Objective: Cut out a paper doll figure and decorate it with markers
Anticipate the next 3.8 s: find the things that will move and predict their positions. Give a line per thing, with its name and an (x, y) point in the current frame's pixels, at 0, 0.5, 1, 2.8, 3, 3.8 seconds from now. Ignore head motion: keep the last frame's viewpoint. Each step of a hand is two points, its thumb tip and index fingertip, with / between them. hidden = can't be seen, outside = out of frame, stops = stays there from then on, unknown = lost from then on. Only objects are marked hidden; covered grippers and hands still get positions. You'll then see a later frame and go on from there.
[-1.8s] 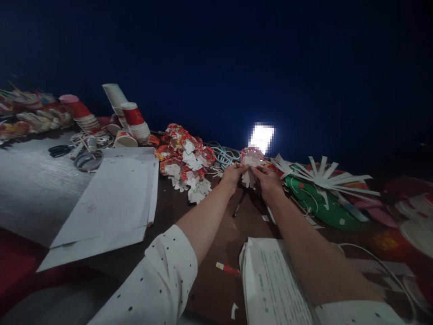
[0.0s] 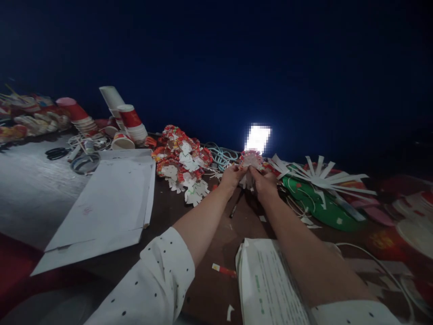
left hand: (250, 166)/(247, 167) (250, 166)/(246, 169) (249, 166)/(245, 169) (242, 161)/(241, 154) (242, 161)/(243, 154) (240, 158)/(239, 152)
right hand: (250, 166)/(252, 165) (249, 166)/(252, 162) (256, 163)/(255, 156) (246, 169)/(248, 164) stops

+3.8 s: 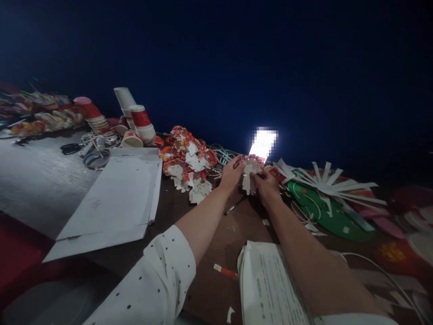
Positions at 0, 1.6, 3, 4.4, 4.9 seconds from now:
left hand: (246, 160)/(244, 155) (254, 172)/(250, 165) (256, 174)/(251, 175) (252, 169)/(248, 169) (256, 169)/(252, 169)
right hand: (250, 172)/(251, 167) (256, 171)/(258, 166) (257, 168)/(260, 164) (250, 170)/(254, 167) (252, 169)/(256, 168)

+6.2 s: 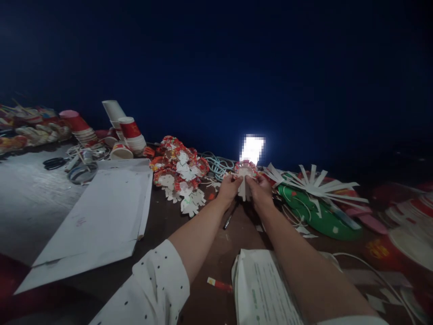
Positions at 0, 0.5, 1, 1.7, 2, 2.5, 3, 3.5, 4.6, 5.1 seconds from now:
paper doll with red frilled headdress: (244, 177) (243, 176) (244, 177) (244, 176) (247, 175) (246, 174) (246, 174) (246, 174) (256, 166) (281, 152)
right hand: (246, 175)/(250, 173) (245, 177)/(249, 172) (246, 178)/(249, 173) (246, 179)/(249, 173) (248, 178)/(253, 172) (250, 179)/(255, 171) (250, 180)/(254, 170) (245, 181)/(248, 172) (252, 176)/(258, 168) (273, 165)/(277, 153)

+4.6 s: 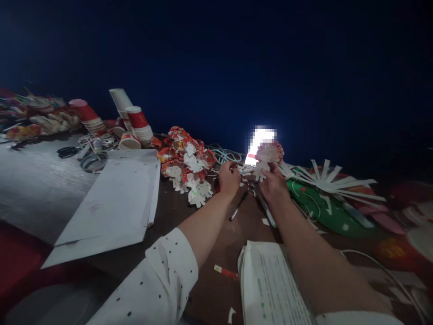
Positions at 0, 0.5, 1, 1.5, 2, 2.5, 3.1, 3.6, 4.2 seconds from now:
paper doll with red frilled headdress: (267, 160) (296, 145) (280, 187) (267, 193) (256, 206) (256, 206) (256, 206) (255, 205) (254, 201)
white marker with green end: (269, 216) (269, 216) (269, 216) (273, 211) (276, 206) (276, 211) (290, 206) (293, 202) (283, 222)
left hand: (236, 170)/(238, 163) (237, 170)/(239, 167) (245, 168)/(246, 167) (266, 182)/(263, 171) (257, 186)/(258, 180) (258, 188)/(257, 184) (255, 174)/(255, 174) (250, 232)/(253, 230) (250, 233)/(251, 229)
right hand: (262, 170)/(268, 161) (286, 159)/(291, 146) (275, 196)/(277, 185) (264, 199)/(260, 187) (277, 213)/(285, 210) (285, 220)/(285, 215) (291, 204)/(284, 187) (284, 198)/(288, 188) (267, 214)/(270, 209)

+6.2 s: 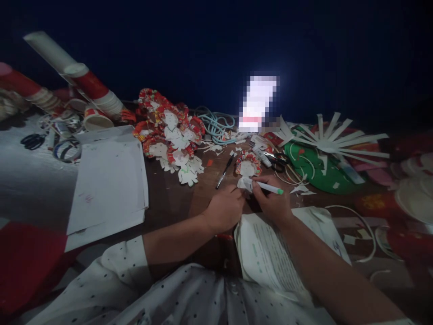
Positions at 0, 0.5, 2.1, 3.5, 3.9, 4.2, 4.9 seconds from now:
white marker with green end: (267, 187) (265, 187) (280, 183) (274, 167) stops
black pen: (225, 172) (225, 172) (225, 172) (284, 192) (270, 200) (272, 199) (269, 196)
right hand: (254, 183)/(253, 181) (252, 183)/(251, 180) (268, 179)/(269, 170) (267, 186)/(263, 174) (252, 188)/(249, 179) (248, 186)/(249, 181) (247, 185)/(246, 181)

